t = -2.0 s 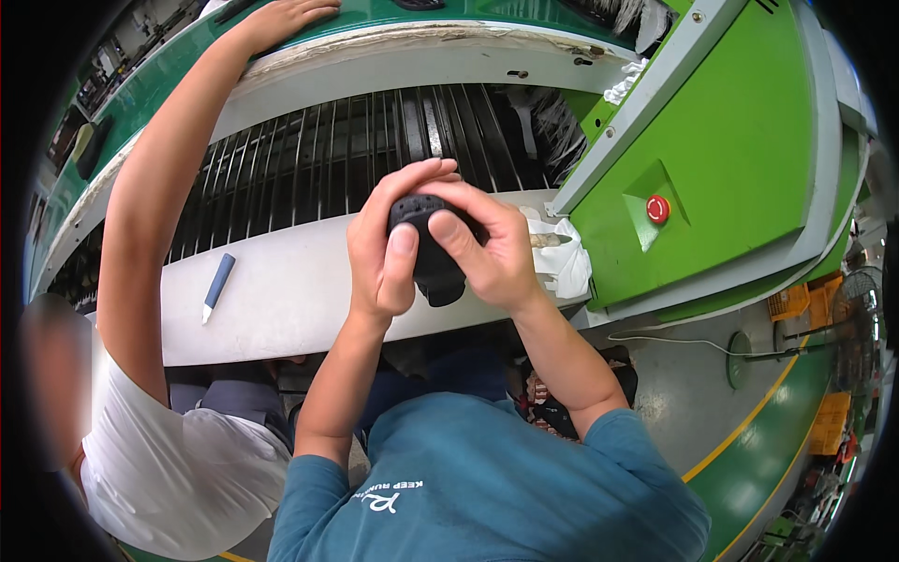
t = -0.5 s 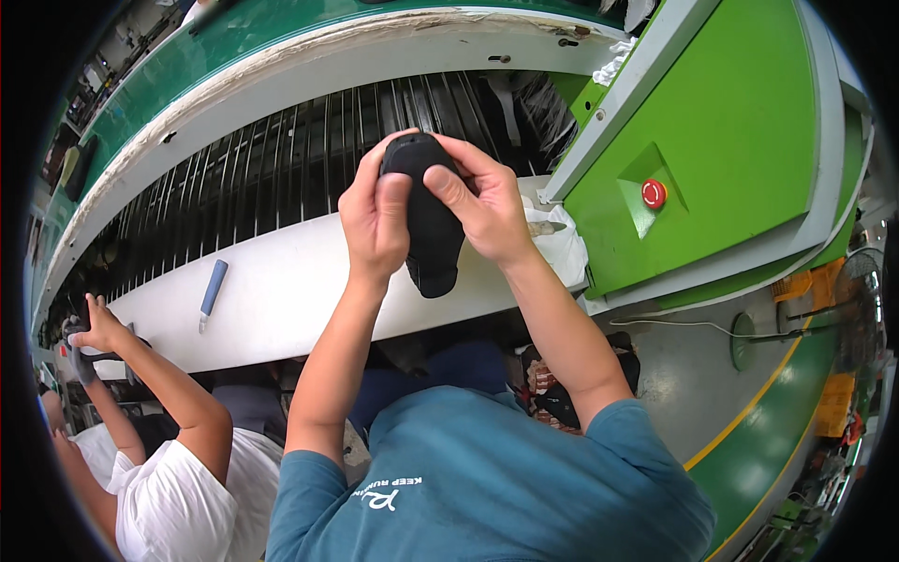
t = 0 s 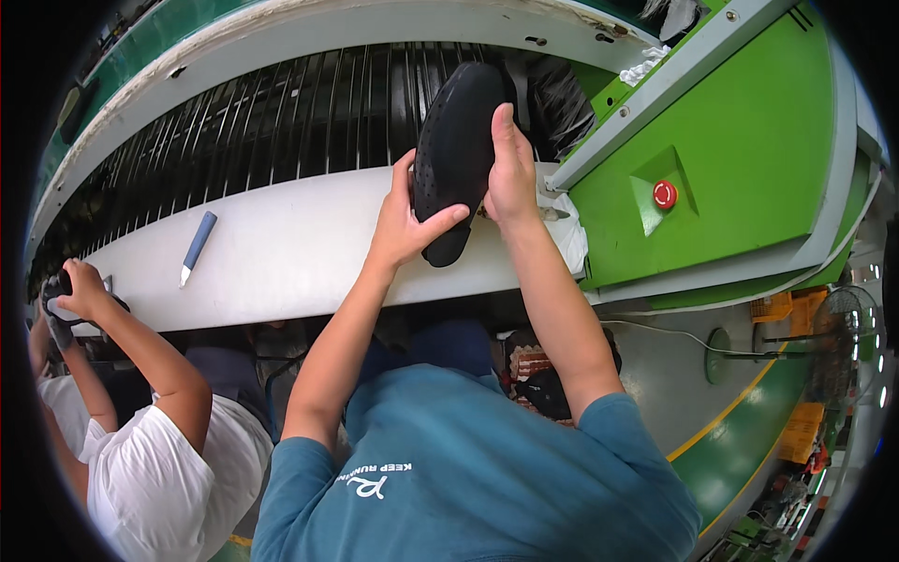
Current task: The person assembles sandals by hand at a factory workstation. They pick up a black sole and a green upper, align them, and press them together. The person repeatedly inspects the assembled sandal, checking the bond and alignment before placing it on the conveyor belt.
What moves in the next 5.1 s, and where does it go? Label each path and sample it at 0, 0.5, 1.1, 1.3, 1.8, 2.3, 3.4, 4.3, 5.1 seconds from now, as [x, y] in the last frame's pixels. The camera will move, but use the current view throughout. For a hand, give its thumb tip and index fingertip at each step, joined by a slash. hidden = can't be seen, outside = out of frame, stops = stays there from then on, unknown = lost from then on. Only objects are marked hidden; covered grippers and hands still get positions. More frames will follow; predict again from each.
black shoe with attached sole on green last: [458, 157] [314, 190] [177, 19] [171, 16] stops
black ribbed sole: hidden hidden outside outside outside outside [373, 184] [516, 206] [508, 199]
black upper on green last: hidden hidden hidden hidden hidden hidden hidden [537, 124] [452, 135]
left hand: [465, 211]/[422, 150] [342, 258]/[346, 191] unknown
right hand: [506, 110]/[467, 124] [480, 160]/[433, 154] [416, 233]/[416, 229] [418, 231]/[417, 227] outside outside [410, 296]/[437, 212] [493, 261]/[514, 222] [491, 260]/[509, 214]

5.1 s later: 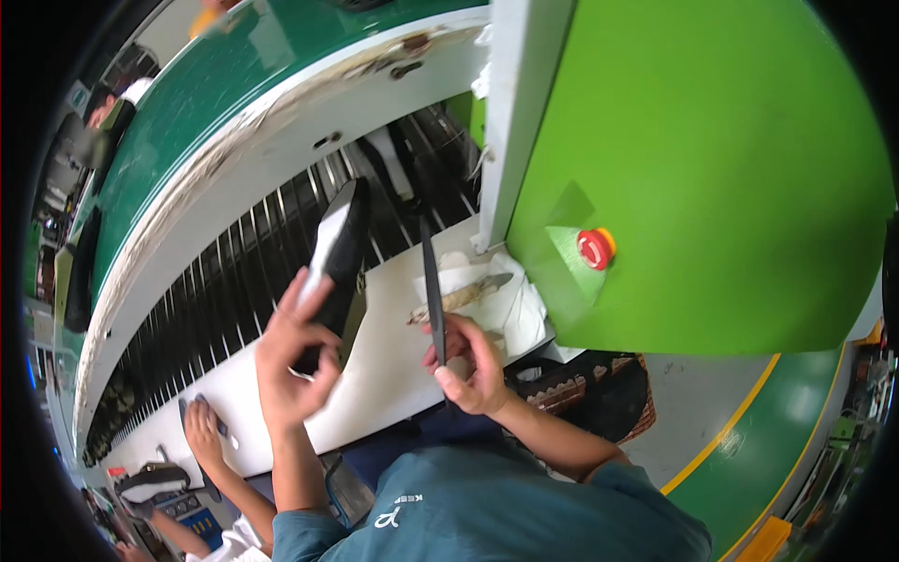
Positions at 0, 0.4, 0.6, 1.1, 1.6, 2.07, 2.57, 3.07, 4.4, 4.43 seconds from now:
black ribbed sole: [434, 295] [435, 323] [396, 349] [381, 365] [448, 329] [441, 339] [429, 344] [426, 330] [370, 388] [363, 391]
black upper on green last: [334, 274] [319, 365] [330, 356] [262, 391] [377, 475] [388, 470] [380, 474] [277, 335] [294, 358] [293, 368]
left hand: [328, 352]/[324, 338] [337, 361]/[334, 350] [283, 297]/[242, 288] [242, 376]/[203, 329] [446, 543]/[449, 543] [457, 546]/[463, 547] [445, 545]/[452, 542] [300, 348]/[253, 323] [307, 388]/[282, 328] [305, 394]/[280, 333]
right hand: [437, 370]/[442, 311] [442, 370]/[430, 325] [406, 387]/[392, 352] [385, 403]/[373, 361] [452, 330]/[432, 317] [447, 367]/[432, 337] [426, 371]/[415, 340] [443, 310]/[416, 293] [384, 402]/[368, 380] [378, 407]/[362, 383]

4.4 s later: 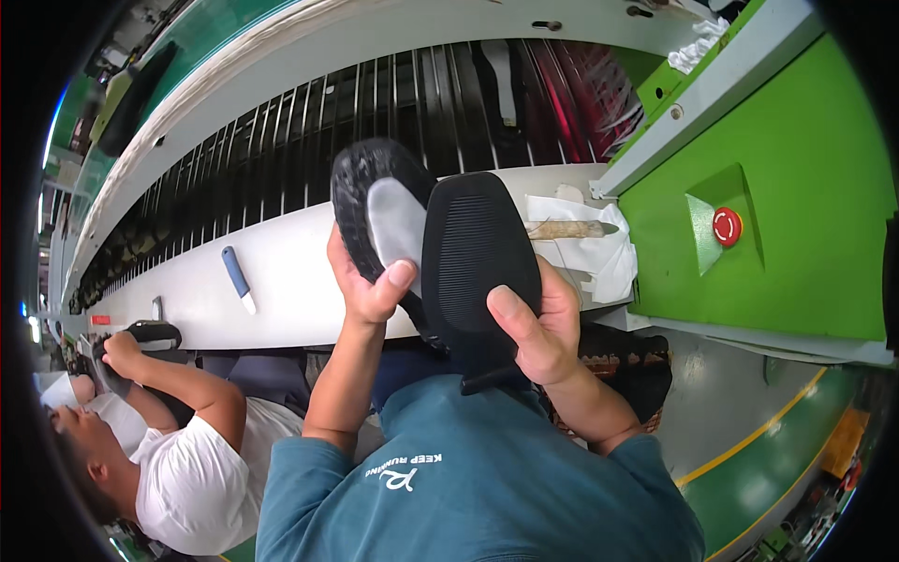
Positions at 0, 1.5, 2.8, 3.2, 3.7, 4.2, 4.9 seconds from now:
black ribbed sole: [479, 277] [400, 350] [383, 328] [385, 323] [384, 340] stops
black upper on green last: [389, 232] [349, 281] [350, 256] [346, 250] [344, 266] [346, 270] [344, 273]
left hand: [401, 261]/[380, 192] [240, 313]/[367, 237] [216, 289]/[358, 202] [222, 299]/[356, 205] [323, 324]/[360, 222] [330, 321]/[362, 226] [326, 324]/[364, 232]
right hand: [497, 297]/[479, 268] [417, 361]/[429, 362] [404, 348]/[413, 336] [404, 339]/[419, 334] [407, 343]/[424, 344] stops

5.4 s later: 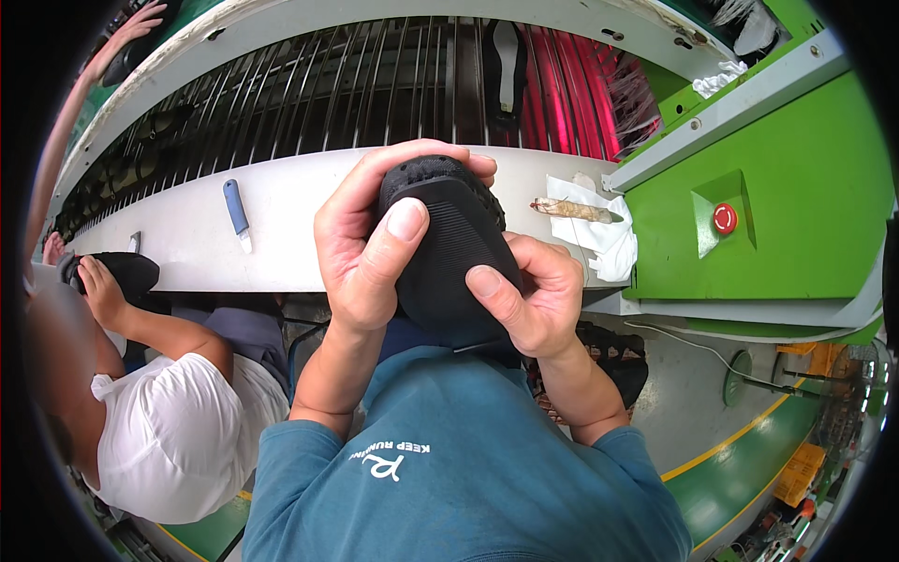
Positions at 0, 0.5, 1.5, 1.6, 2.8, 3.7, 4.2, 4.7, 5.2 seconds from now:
black ribbed sole: [451, 263] [451, 270] [452, 292] [454, 294] [485, 278] [480, 179] [492, 187] [447, 269] [373, 319]
black upper on green last: [437, 177] [437, 186] [433, 226] [435, 230] [448, 238] [440, 203] [458, 209] [419, 223] [378, 273]
left hand: [417, 210]/[454, 149] [416, 222]/[452, 156] [432, 245]/[448, 185] [434, 251]/[452, 188] [469, 276]/[461, 161] [390, 105]/[450, 66] [446, 139]/[467, 88] [381, 278]/[414, 179] [321, 319]/[327, 250]
right hand: [466, 274]/[478, 283] [467, 280]/[477, 286] [467, 304]/[478, 303] [469, 303]/[482, 303] [467, 255]/[503, 277] [449, 141]/[473, 151] [467, 162]/[492, 170] [464, 262]/[481, 243] [373, 311]/[400, 290]

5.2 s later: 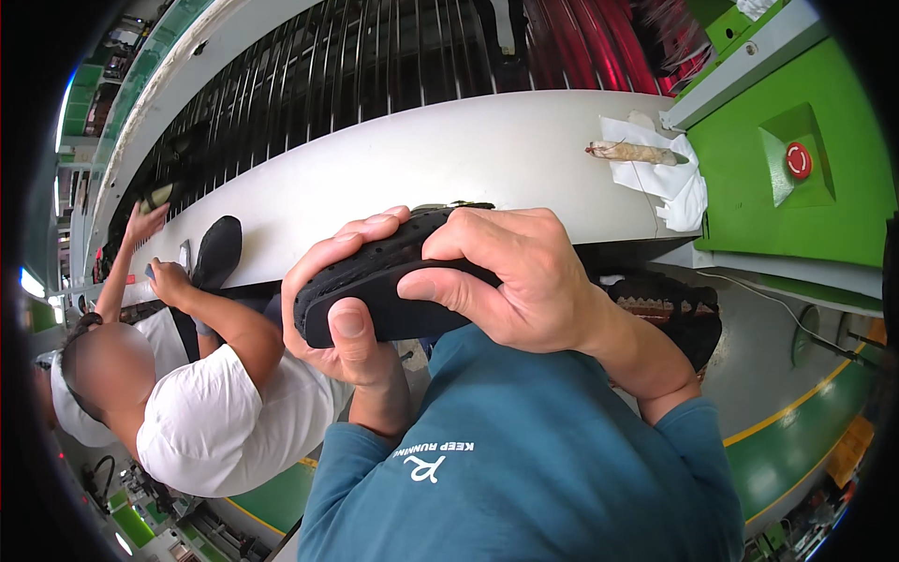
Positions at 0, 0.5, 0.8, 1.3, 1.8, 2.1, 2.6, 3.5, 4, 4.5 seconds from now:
black ribbed sole: [407, 302] [428, 326] [448, 323] [522, 339] [517, 321] [503, 310] [514, 294] [401, 260] [479, 205] [551, 153]
black upper on green last: [407, 250] [419, 267] [442, 279] [499, 299] [502, 270] [488, 262] [489, 256] [375, 218] [442, 180] [445, 177]
left hand: [343, 312]/[350, 232] [375, 345]/[367, 277] [448, 350]/[429, 263] [521, 346]/[528, 247] [519, 331]/[534, 212] [503, 323]/[523, 209] [517, 310]/[525, 197] [339, 246]/[366, 187] [420, 278]/[403, 253] [420, 137]/[355, 118]
right hand: [408, 292]/[437, 265] [429, 320]/[490, 296] [471, 318]/[521, 232] [508, 396]/[458, 246] [490, 318]/[476, 202] [479, 311]/[466, 194] [513, 286]/[463, 185] [499, 279]/[517, 237] [569, 157]/[573, 128] [495, 167]/[527, 103]

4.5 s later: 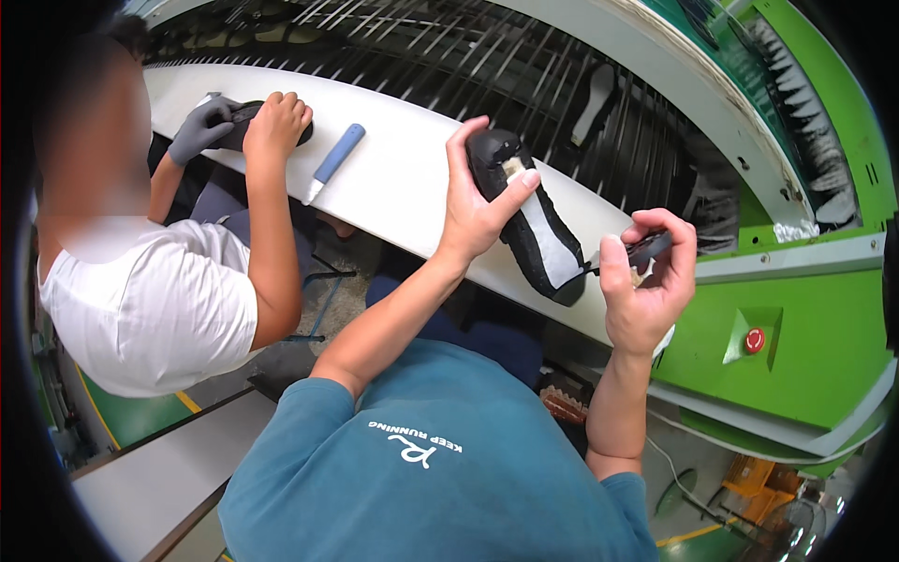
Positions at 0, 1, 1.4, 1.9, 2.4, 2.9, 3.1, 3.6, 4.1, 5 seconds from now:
black ribbed sole: [635, 256] [604, 231] [570, 204] [567, 209] [572, 232] [546, 238] [546, 241] [543, 235] [547, 238] [572, 219]
black upper on green last: [527, 218] [569, 179] [545, 174] [538, 181] [508, 199] [526, 213] [525, 220] [524, 239] [530, 243] [549, 199]
left hand: [536, 178]/[489, 122] [595, 190]/[576, 86] [522, 106]/[556, 87] [520, 106]/[555, 96] [486, 130]/[515, 129] [492, 154]/[531, 135] [493, 154]/[533, 138] [495, 144]/[534, 142] [504, 144]/[540, 144] [592, 194]/[553, 96]
right hand: [594, 241]/[640, 217] [563, 241]/[644, 202] [541, 205]/[605, 171] [540, 205]/[601, 173] [535, 226]/[601, 191] [516, 239]/[571, 195] [517, 241]/[574, 196] [513, 232]/[565, 183] [519, 229]/[569, 184] [549, 221]/[607, 163]

